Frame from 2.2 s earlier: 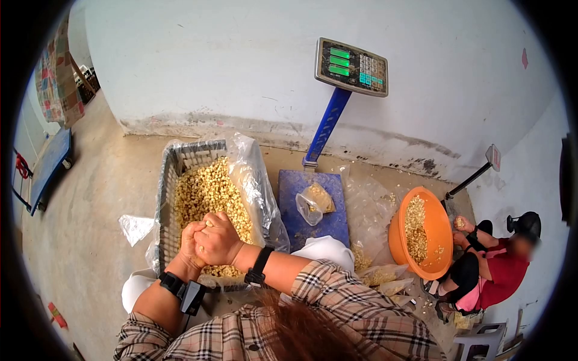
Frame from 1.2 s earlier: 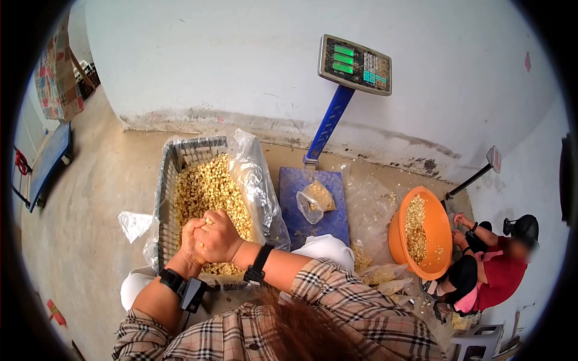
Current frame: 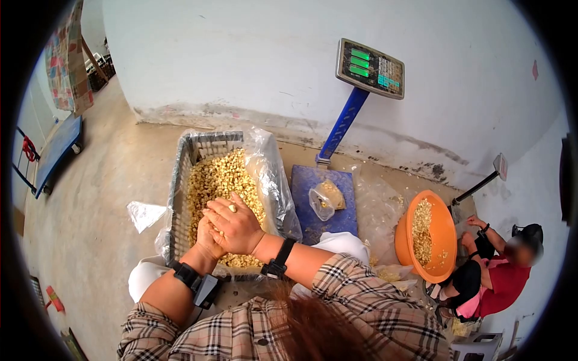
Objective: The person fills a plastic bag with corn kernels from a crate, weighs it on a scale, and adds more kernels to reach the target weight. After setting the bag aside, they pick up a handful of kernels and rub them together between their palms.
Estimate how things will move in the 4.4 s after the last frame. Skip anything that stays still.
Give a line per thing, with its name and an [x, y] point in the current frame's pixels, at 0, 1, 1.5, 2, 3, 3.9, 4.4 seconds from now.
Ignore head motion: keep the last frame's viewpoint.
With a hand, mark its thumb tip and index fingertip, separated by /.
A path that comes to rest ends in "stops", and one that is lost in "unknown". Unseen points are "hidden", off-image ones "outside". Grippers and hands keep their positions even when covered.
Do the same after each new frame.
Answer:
handful of yellow corn kernels: [226, 221] [231, 216] [235, 212] [222, 215] [228, 232] [230, 232] hidden
left hand: [222, 216]/[228, 212] [229, 207]/[231, 201] [228, 203]/[217, 180] [207, 196]/[229, 196] [216, 208]/[237, 210] [231, 216]/[237, 216] [226, 214]/[237, 215]
right hand: [213, 227]/[208, 210] [238, 194]/[219, 199] [243, 193]/[229, 197] [210, 225]/[210, 205] [218, 232]/[219, 224] [222, 236]/[226, 235] [218, 238]/[222, 234]

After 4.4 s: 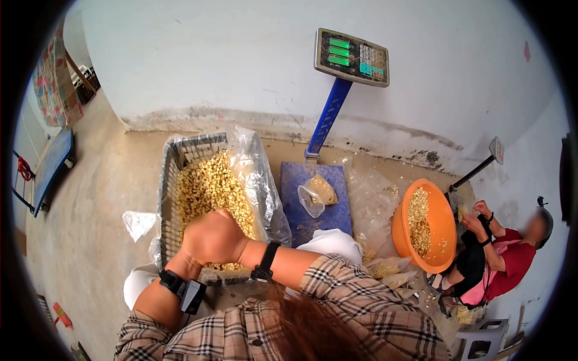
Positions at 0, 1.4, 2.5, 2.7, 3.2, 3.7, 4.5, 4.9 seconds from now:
left hand: [207, 220]/[219, 220] [199, 218]/[208, 220] [197, 216]/[210, 220] [189, 213]/[209, 217] [188, 214]/[210, 217] [204, 221]/[213, 223] stops

